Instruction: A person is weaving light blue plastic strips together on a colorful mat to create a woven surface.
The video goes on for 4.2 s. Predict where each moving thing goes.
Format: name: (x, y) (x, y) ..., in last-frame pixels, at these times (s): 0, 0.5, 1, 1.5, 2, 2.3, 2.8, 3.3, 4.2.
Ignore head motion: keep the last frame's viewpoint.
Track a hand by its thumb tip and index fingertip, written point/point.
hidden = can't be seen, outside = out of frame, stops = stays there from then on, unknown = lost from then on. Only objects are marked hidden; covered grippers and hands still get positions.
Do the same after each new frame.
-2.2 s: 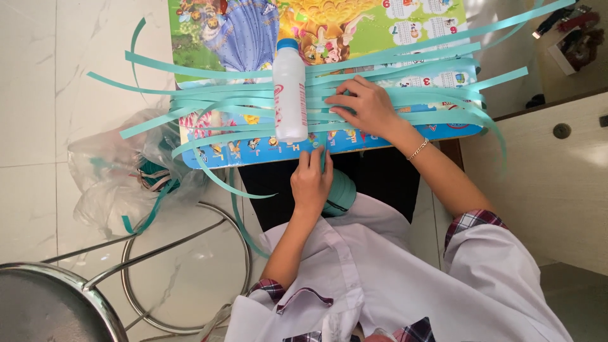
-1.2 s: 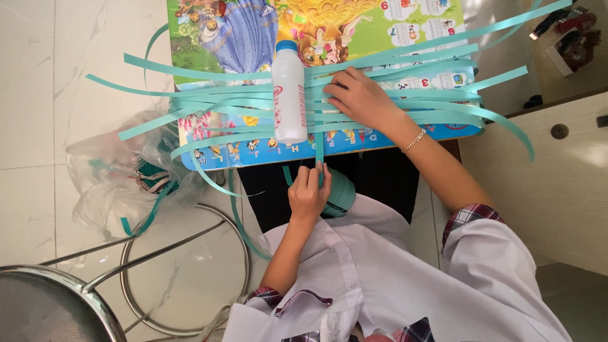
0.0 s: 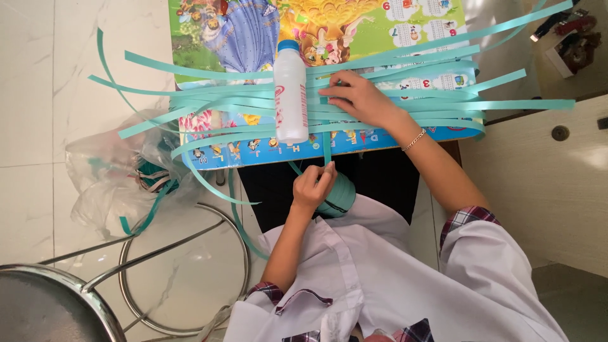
left hand: (330, 163)/(330, 173) (329, 167)/(329, 175) (330, 167)/(329, 177) (331, 163)/(330, 175) (330, 170)/(330, 178) (329, 168)/(327, 178) (331, 167)/(327, 180) (328, 162)/(327, 167) (329, 155)/(324, 151)
right hand: (330, 97)/(324, 95) (330, 96)/(326, 94) (331, 98)/(327, 97) (331, 99)/(327, 96) (330, 97)/(325, 101) (329, 101)/(321, 100) (332, 107)/(331, 99) (327, 94)/(329, 91) (340, 87)/(337, 78)

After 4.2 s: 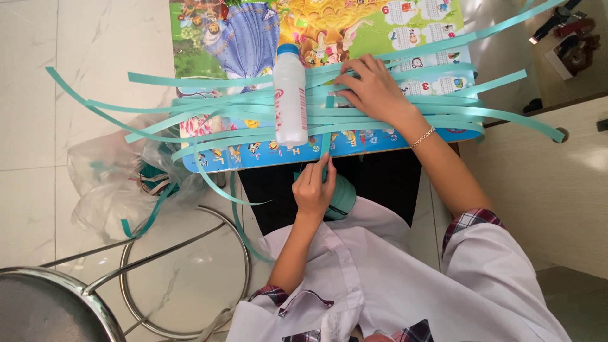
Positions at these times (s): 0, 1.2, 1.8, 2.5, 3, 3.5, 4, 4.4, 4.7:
teal plastic weaving strip: (326, 143) (328, 141) (328, 141) (330, 107) (331, 95) (330, 90) (327, 87) (321, 80) (321, 78)
left hand: (331, 158)/(326, 154) (333, 156)/(329, 152) (335, 152)/(330, 150) (335, 156)/(326, 146) (366, 134)/(340, 107) (357, 131)/(333, 105) (359, 132)/(332, 104) (355, 132)/(347, 92) (348, 119)/(330, 87)
right hand: (342, 90)/(339, 82) (338, 82)/(345, 87) (337, 100)/(337, 95) (333, 90)/(336, 86) (336, 88)/(331, 90) (339, 84)/(334, 87) (331, 86)/(335, 86) (318, 69)/(319, 69) (318, 71)/(317, 71)

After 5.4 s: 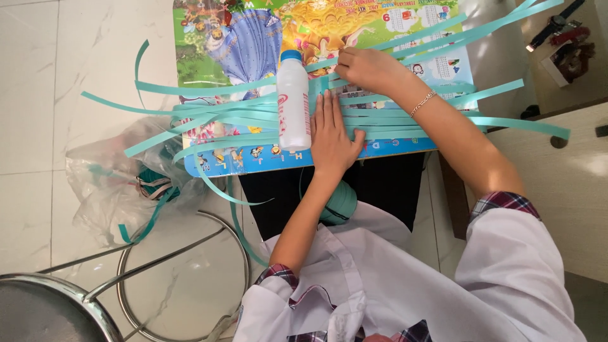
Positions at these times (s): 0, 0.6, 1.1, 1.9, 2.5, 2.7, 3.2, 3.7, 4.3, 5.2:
teal plastic weaving strip: (324, 84) (324, 84) (324, 84) (324, 84) (321, 76) (321, 76) (320, 73) (319, 69) (355, 100) (355, 100)
light blue plastic strip: (320, 66) (320, 64) (319, 63) (311, 68) (271, 80) (271, 80) (271, 80) (271, 80) (315, 74) (327, 76)
light blue plastic strip: (333, 77) (331, 76) (329, 75) (328, 80) (332, 78) (332, 78) (332, 78) (332, 78) (320, 82) (327, 83)
left hand: (356, 128)/(335, 95) (355, 128)/(335, 94) (354, 126)/(333, 92) (358, 113)/(332, 86) (356, 113)/(332, 87) (356, 114)/(331, 88) (358, 114)/(332, 86) (360, 115)/(332, 87) (359, 113)/(333, 86) (264, 94)/(269, 72)
right hand: (357, 71)/(345, 70) (339, 64)/(343, 70) (342, 68)/(346, 75) (331, 72)/(316, 71) (329, 67)/(327, 72) (329, 69)/(333, 73) (328, 60)/(309, 62) (315, 34)/(314, 39) (333, 82)/(324, 62) (339, 94)/(330, 76)

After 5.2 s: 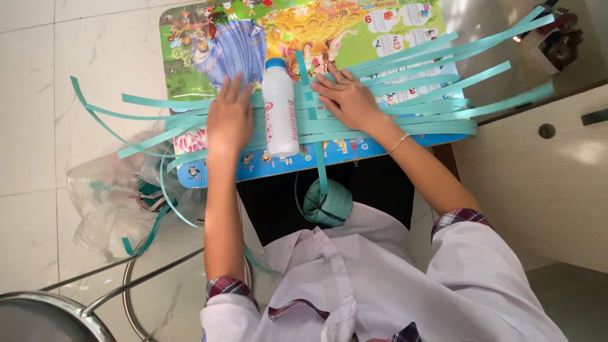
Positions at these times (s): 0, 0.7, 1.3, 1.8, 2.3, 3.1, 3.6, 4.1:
left hand: (247, 104)/(251, 82) (265, 126)/(262, 107) (265, 108)/(264, 89) (317, 158)/(325, 136) (329, 131)/(312, 107) (328, 128)/(309, 104) stops
right hand: (321, 99)/(311, 83) (321, 97)/(312, 87) (323, 101)/(307, 94) (327, 97)/(310, 94) (337, 97)/(320, 94) (331, 100)/(319, 96) (326, 96)/(311, 90) (329, 95)/(312, 89)

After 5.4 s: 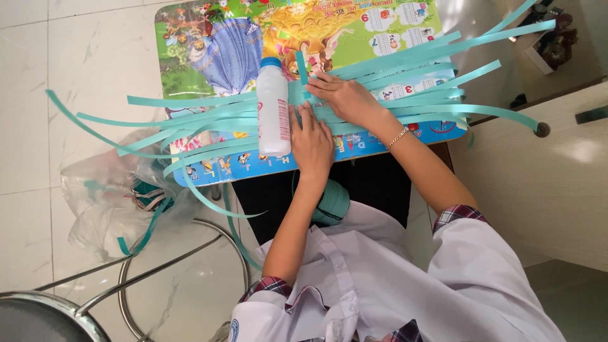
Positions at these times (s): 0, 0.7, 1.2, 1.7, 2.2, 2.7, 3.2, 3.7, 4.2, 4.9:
teal plastic weaving strip: (307, 96) (307, 96) (307, 96) (307, 96) (307, 96) (307, 96) (307, 96) (308, 115) stops
left hand: (318, 121)/(305, 103) (318, 128)/(308, 111) (313, 137)/(309, 115) (315, 145)/(310, 128) (316, 146)/(314, 129) (327, 171)/(320, 152) (327, 163)/(313, 144) (320, 179)/(315, 171) (320, 185)/(312, 183) (320, 174)/(313, 175)
right hand: (328, 94)/(308, 90) (318, 108)/(307, 89) (318, 109)/(309, 90) (318, 111)/(309, 91) (320, 110)/(310, 91) (318, 109)/(310, 92) (319, 110)/(310, 91) (317, 110)/(310, 91) (317, 103)/(311, 93) (317, 102)/(311, 92)

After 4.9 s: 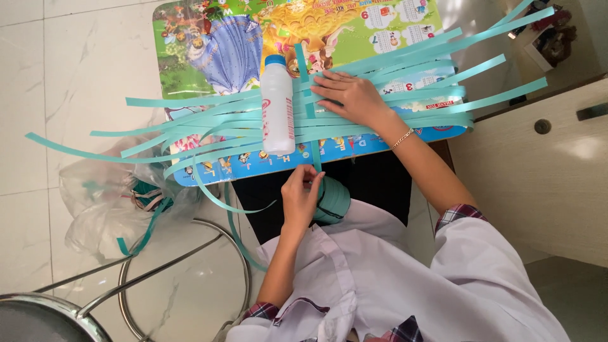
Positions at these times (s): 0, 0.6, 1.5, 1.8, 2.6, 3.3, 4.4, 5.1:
teal plastic weaving strip: (310, 111) (311, 110) (310, 105) (310, 109) (308, 88) (313, 115) (313, 118) (311, 110)
light blue plastic strip: (306, 82) (306, 82) (306, 82) (306, 82) (306, 82) (324, 76) (325, 76) (309, 83)
light blue plastic strip: (306, 86) (306, 86) (306, 86) (306, 86) (306, 86) (327, 90) (328, 92) (314, 96)
left hand: (322, 173)/(315, 175) (322, 180)/(313, 179) (316, 159)/(308, 161) (318, 170)/(314, 163) (310, 121)/(316, 117) (305, 109)/(310, 93) (307, 110)/(309, 93) (351, 163)/(331, 133)
right hand: (318, 102)/(312, 91) (320, 101)/(313, 91) (319, 102)/(314, 89) (327, 98)/(327, 88) (338, 120)/(336, 111) (337, 123)/(338, 124) (340, 125)/(321, 120) (330, 118)/(323, 115)

